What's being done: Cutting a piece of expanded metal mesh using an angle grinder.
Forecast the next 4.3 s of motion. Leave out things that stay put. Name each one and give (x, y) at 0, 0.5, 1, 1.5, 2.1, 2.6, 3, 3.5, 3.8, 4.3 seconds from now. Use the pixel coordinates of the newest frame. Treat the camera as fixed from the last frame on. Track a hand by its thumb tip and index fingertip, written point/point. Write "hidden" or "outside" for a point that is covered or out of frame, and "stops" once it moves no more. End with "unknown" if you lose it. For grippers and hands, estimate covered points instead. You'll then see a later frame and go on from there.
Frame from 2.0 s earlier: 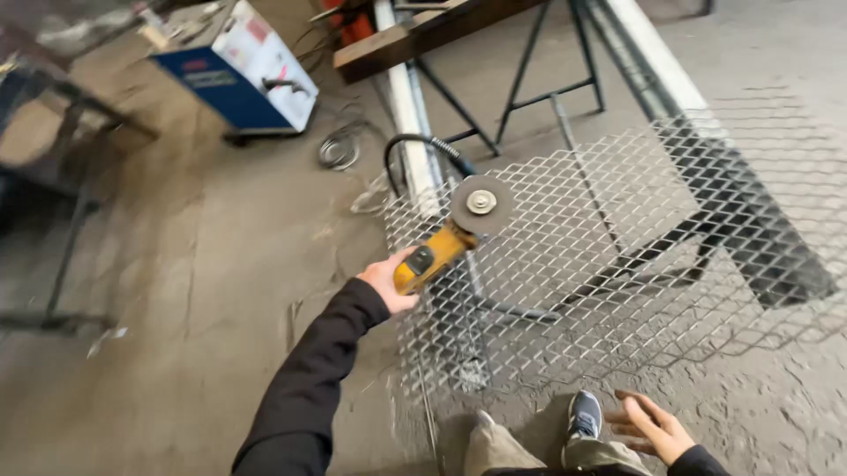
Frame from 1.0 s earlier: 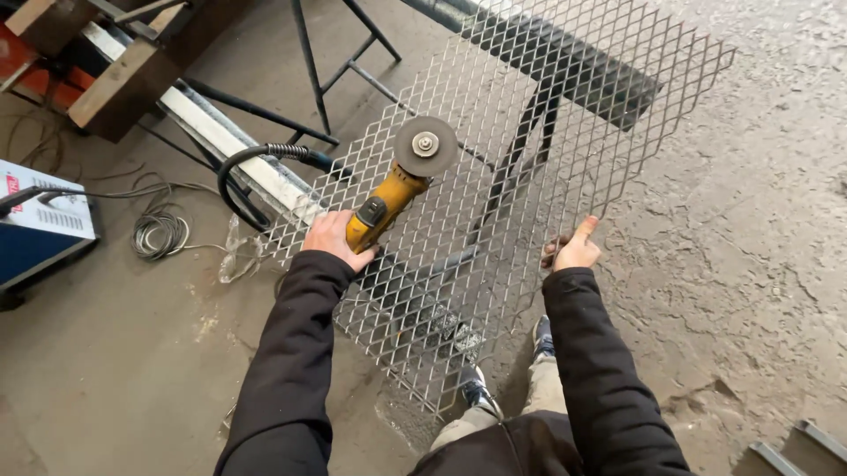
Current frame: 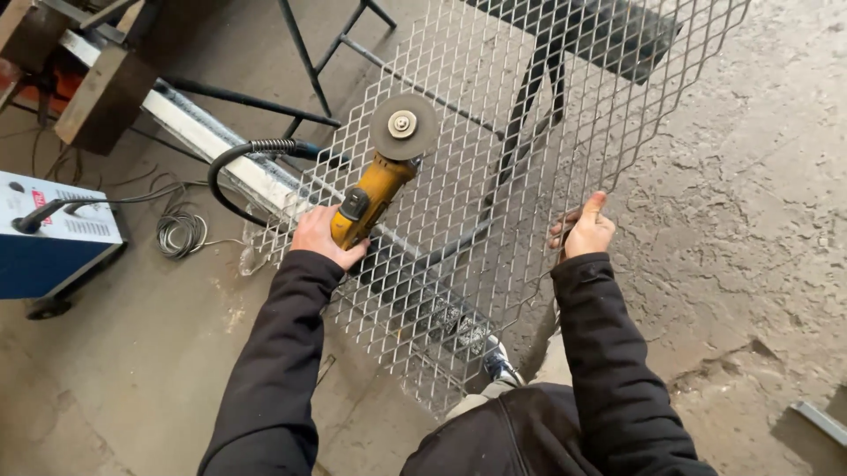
yellow angle grinder: (379, 181) (381, 189) (365, 208) (360, 204) (361, 201) (360, 202) (350, 204) (359, 205) (355, 209) (375, 204)
large expanded metal mesh sheet: (476, 172) (472, 178) (444, 171) (451, 162) (454, 126) (450, 130) (446, 127) (431, 148) (432, 145) (466, 101)
narrow metal mesh strip: (582, 192) (584, 208) (583, 197) (595, 178) (589, 182) (579, 189) (555, 180) (564, 193) (561, 191) (580, 187)
left hand: (366, 243)/(342, 208) (363, 247)/(342, 209) (353, 262)/(327, 230) (349, 259)/(328, 226) (353, 256)/(337, 224) (350, 255)/(334, 219) (344, 258)/(329, 222) (348, 256)/(328, 227) (346, 259)/(334, 232) (364, 250)/(349, 219)
right hand: (607, 193)/(577, 222) (600, 218)/(566, 243) (615, 186)/(568, 208) (633, 159)/(588, 187) (632, 159)/(588, 178) (615, 162)/(576, 183) (579, 160)/(554, 170) (569, 175)/(570, 193) (566, 180)/(567, 204) (597, 179)/(564, 195)

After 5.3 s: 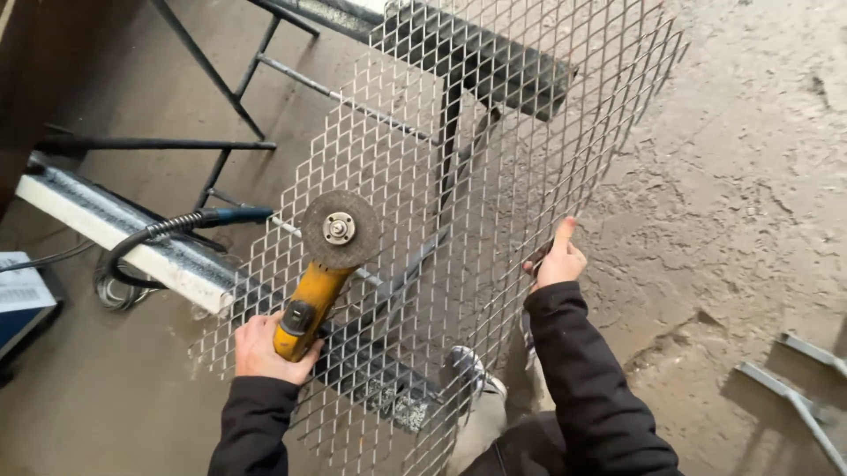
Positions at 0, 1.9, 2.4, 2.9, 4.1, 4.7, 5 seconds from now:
yellow angle grinder: (318, 286) hidden (284, 320) (354, 249) outside outside outside
large expanded metal mesh sheet: (404, 218) (480, 226) stops
narrow metal mesh strip: (549, 231) outside outside (705, 364) stops
right hand: (574, 219)/(548, 248) outside (840, 430)/(843, 433) (754, 370)/(770, 361) outside outside outside

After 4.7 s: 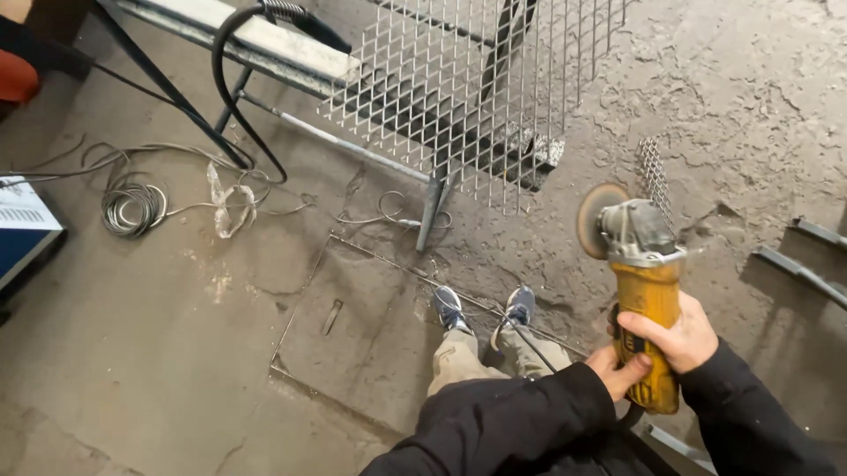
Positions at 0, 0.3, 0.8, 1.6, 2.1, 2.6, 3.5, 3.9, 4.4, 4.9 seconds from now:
yellow angle grinder: (644, 294) (622, 296) (636, 286) (647, 237) (655, 199) (671, 214) (654, 208) (647, 213) (646, 219) (695, 210)
left hand: (647, 361)/(656, 352) (638, 361)/(655, 338) (654, 359)/(687, 346) (681, 305)/(706, 301) (687, 264)/(717, 269) (714, 288)/(730, 294) (699, 283)/(696, 272) (689, 292)/(675, 282) (692, 299)/(674, 289) (570, 269)/(570, 275)
right hand: (629, 323)/(625, 304) (609, 333)/(609, 299) (631, 322)/(636, 274) (658, 266)/(649, 234) (668, 223)/(658, 196) (678, 239)/(667, 212) (658, 236)/(643, 213) (652, 230)/(641, 228) (658, 232)/(638, 236) (705, 218)/(665, 217)

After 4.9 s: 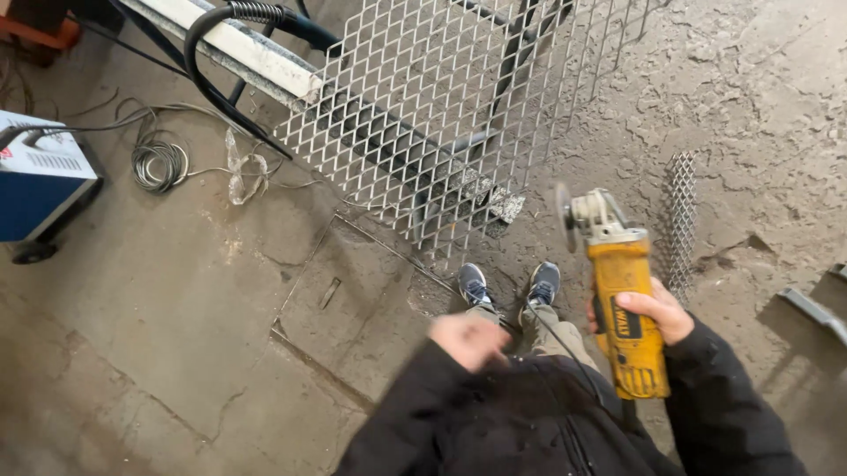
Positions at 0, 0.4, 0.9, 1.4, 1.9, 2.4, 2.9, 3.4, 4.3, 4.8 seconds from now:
yellow angle grinder: (622, 284) (640, 293) (610, 287) (604, 287) (603, 284) (602, 279) (599, 279) (624, 273) (634, 257) (618, 263)
large expanded metal mesh sheet: (450, 93) (461, 85) (471, 92) (481, 97) (479, 98) (471, 104) (473, 109) (479, 111) stops
left hand: (490, 323)/(494, 327) (409, 215)/(416, 217) (419, 227)/(424, 229) (430, 224)/(440, 234) (432, 224)/(441, 235) (435, 223)/(442, 234) (434, 223)/(440, 234) (431, 230)/(436, 240) (433, 231)/(438, 242) (425, 229)/(430, 238)
right hand: (625, 296)/(598, 284) (646, 302)/(610, 288) (620, 293)/(581, 285) (614, 291)/(577, 286) (614, 290)/(576, 282) (610, 281)/(575, 278) (611, 283)/(574, 278) (630, 275)/(591, 268) (644, 255)/(603, 258) (625, 261)/(589, 264)

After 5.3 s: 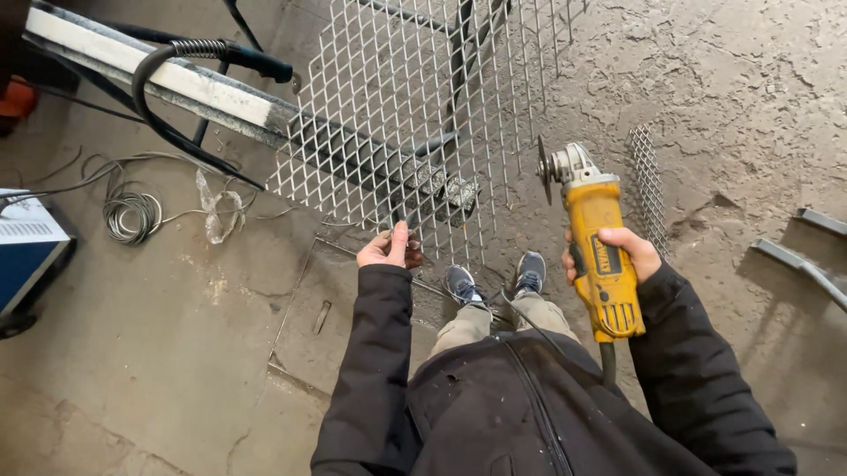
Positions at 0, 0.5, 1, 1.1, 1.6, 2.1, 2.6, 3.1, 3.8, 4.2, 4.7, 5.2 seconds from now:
yellow angle grinder: (597, 231) (597, 226) (594, 227) (598, 236) (597, 223) (609, 218) (614, 236) (619, 209) (625, 201) (630, 199) (635, 207) (658, 194)
left hand: (401, 225)/(408, 234) (409, 223)/(416, 235) (410, 221)/(416, 233) (409, 221)/(416, 234) (413, 220)/(420, 232) (412, 219)/(417, 230) (413, 218)/(420, 230) (414, 213)/(420, 224) (416, 212)/(422, 221) (417, 214)/(423, 223) (417, 217)/(423, 225) (410, 224)/(419, 232)
right hand: (606, 233)/(569, 238) (609, 225)/(567, 231) (604, 226)/(567, 233) (610, 233)/(571, 239) (605, 220)/(569, 227) (611, 219)/(582, 225) (601, 246)/(597, 246) (602, 221)/(603, 222) (611, 211)/(613, 215) (616, 209)/(617, 217) (624, 211)/(621, 222) (648, 217)/(645, 214)

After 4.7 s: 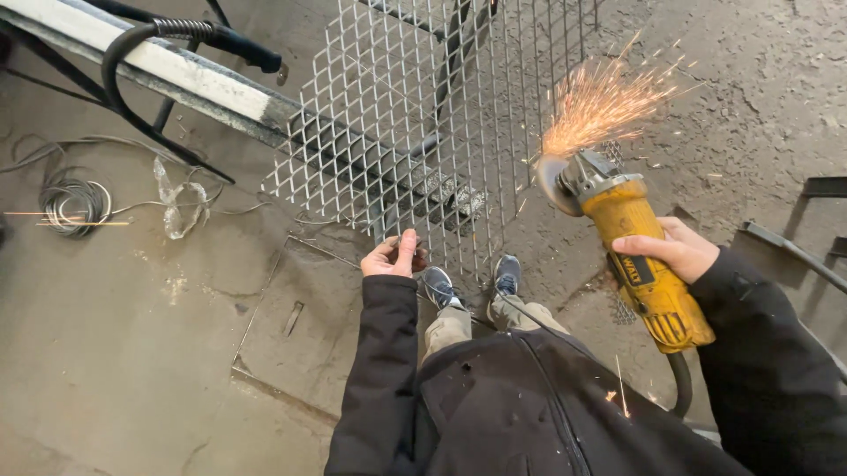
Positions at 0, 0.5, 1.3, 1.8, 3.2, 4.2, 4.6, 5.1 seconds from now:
yellow angle grinder: (629, 238) (647, 225) (602, 190) (604, 191) (593, 187) (589, 180) (607, 185) (587, 168)
left hand: (409, 233)/(413, 240) (400, 240)/(408, 248) (651, 196)/(623, 197) (642, 192)/(617, 196) (625, 186)/(607, 182) (623, 181)/(605, 177) (636, 192)/(613, 177) (613, 165)/(587, 154)
right hand: (620, 242)/(614, 250) (638, 246)/(634, 242) (637, 215)/(635, 179) (634, 217)/(639, 173) (629, 216)/(635, 168) (629, 202)/(632, 159) (653, 210)/(644, 160) (652, 186)/(625, 142)

